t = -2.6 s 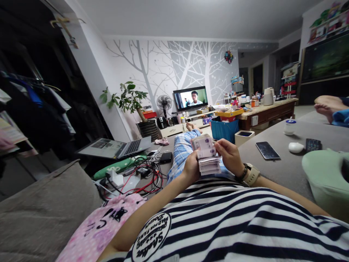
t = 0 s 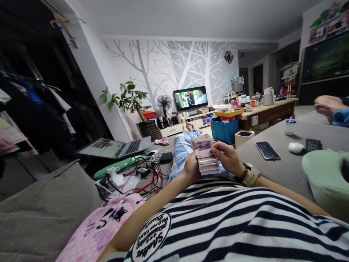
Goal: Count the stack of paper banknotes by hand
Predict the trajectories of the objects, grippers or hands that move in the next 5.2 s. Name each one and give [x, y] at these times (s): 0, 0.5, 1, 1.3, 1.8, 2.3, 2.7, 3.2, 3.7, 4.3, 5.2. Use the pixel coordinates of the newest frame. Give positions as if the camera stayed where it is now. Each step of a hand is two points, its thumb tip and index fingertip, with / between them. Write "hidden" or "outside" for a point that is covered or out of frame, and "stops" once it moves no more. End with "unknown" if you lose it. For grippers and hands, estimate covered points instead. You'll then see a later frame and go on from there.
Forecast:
right hand: [213, 150]/[212, 154] [214, 149]/[211, 152] [213, 144]/[217, 149] [213, 145]/[217, 151] [212, 148]/[216, 154] [212, 148]/[215, 154] [213, 147]/[216, 154] [213, 144]/[217, 150] [214, 145]/[217, 152] [213, 148]/[215, 152] [213, 147]/[213, 151]

